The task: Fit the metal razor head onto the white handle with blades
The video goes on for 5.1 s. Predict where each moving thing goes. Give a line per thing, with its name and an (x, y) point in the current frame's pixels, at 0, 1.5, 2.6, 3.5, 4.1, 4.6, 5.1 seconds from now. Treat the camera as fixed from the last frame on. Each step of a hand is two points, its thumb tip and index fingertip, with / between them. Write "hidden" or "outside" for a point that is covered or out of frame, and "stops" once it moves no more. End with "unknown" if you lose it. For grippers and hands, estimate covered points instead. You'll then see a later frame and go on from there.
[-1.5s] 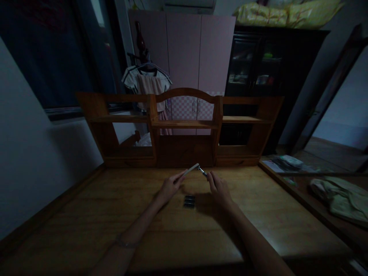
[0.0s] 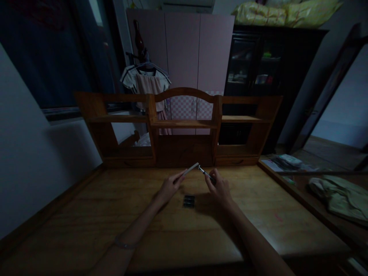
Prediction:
right hand: (208, 176)/(209, 178) (207, 176)/(209, 179) (210, 175)/(207, 175) (211, 176)/(207, 172) stops

